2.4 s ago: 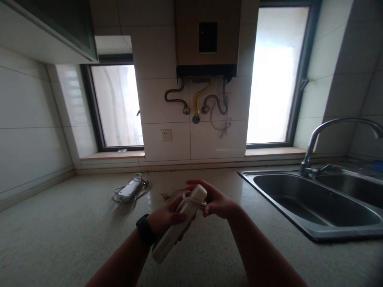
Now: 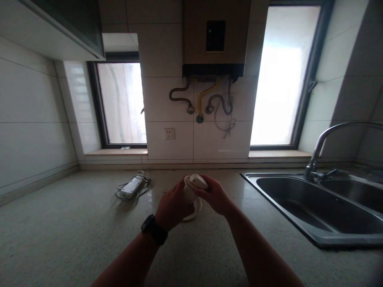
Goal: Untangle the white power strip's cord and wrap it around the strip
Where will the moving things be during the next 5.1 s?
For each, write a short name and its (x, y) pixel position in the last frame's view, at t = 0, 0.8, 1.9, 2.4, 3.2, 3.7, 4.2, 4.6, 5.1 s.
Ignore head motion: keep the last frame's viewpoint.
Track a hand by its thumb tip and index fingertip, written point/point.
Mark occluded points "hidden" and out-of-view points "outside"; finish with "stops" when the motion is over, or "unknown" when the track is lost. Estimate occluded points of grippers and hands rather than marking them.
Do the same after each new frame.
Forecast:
white power strip with cord: (189, 195) (189, 213) (192, 201) (191, 201) (188, 200) (191, 208) (191, 220) (190, 219) (194, 201)
left hand: (190, 204)/(188, 178) (195, 220)/(197, 194) (198, 203)/(197, 188) (198, 196)/(191, 182) (194, 191)/(184, 173) (196, 200)/(190, 179) (191, 203)/(199, 186) (190, 197)/(206, 196) (204, 217)/(195, 183)
right hand: (192, 192)/(193, 179) (209, 203)/(195, 178) (199, 187)/(195, 183) (198, 181)/(195, 183) (202, 182)/(198, 184) (209, 195)/(197, 186) (216, 219)/(196, 184) (213, 210)/(199, 187) (198, 194)/(199, 181)

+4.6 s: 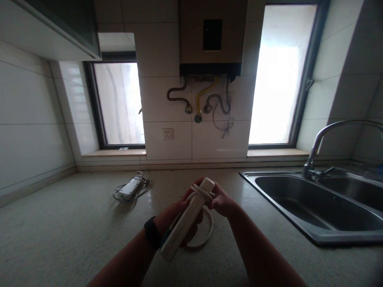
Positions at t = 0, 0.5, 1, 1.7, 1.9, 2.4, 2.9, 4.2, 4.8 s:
white power strip with cord: (188, 219) (192, 201) (192, 197) (185, 196) (185, 198) (187, 208) (185, 194) (185, 198) (186, 191)
left hand: (187, 197)/(203, 196) (202, 217)/(193, 183) (194, 205)/(184, 176) (188, 206)/(186, 175) (190, 208)/(189, 179) (192, 223)/(192, 179) (184, 206)/(184, 180) (177, 209)/(189, 187) (181, 201)/(187, 179)
right hand: (210, 211)/(197, 187) (196, 194)/(197, 181) (189, 188)/(195, 181) (196, 197)/(197, 187) (196, 196)/(199, 187) (199, 210)/(192, 188) (196, 184)/(205, 189) (211, 174)/(210, 176) (189, 194)/(193, 180)

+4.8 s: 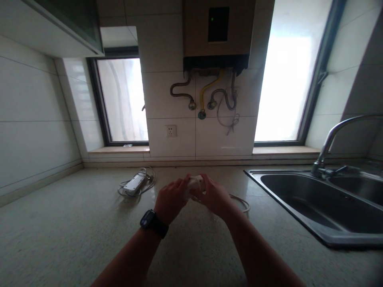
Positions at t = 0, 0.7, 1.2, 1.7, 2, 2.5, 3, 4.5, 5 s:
white power strip with cord: (190, 188) (177, 212) (180, 203) (182, 204) (179, 205) (181, 204) (187, 218) (183, 244) (186, 247)
left hand: (185, 198)/(191, 176) (185, 190)/(189, 182) (187, 183)/(191, 182) (187, 180)/(187, 181) (186, 178)/(185, 180) (188, 181)/(186, 182) (197, 191)/(200, 188) (201, 217)/(210, 237) (186, 209)/(216, 235)
right hand: (193, 191)/(197, 177) (192, 200)/(190, 187) (196, 189)/(193, 178) (199, 182)/(202, 188) (202, 184)/(203, 191) (201, 186)/(208, 197) (209, 202)/(210, 211) (220, 252)/(194, 216) (216, 258)/(195, 222)

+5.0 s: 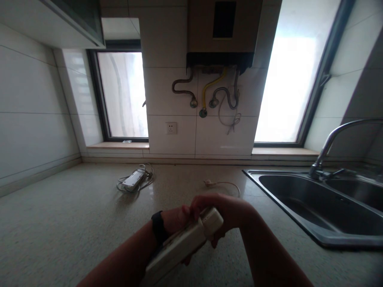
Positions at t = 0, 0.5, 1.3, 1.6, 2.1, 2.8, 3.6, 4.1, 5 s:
white power strip with cord: (184, 244) (183, 240) (195, 189) (191, 192) (191, 192) (181, 202) (178, 202) (178, 207) (182, 192)
left hand: (185, 206)/(215, 233) (201, 211)/(210, 233) (187, 197)/(195, 172) (187, 201)/(193, 171) (196, 204)/(196, 174) (186, 207)/(195, 187) (178, 195)/(191, 197) (177, 197)/(187, 210) (193, 189)/(189, 173)
right hand: (215, 255)/(194, 219) (209, 249)/(192, 218) (191, 188)/(196, 183) (194, 188)/(197, 185) (199, 203)/(197, 188) (196, 198)/(196, 189) (193, 187)/(197, 188) (193, 188)/(193, 171) (195, 185)/(199, 181)

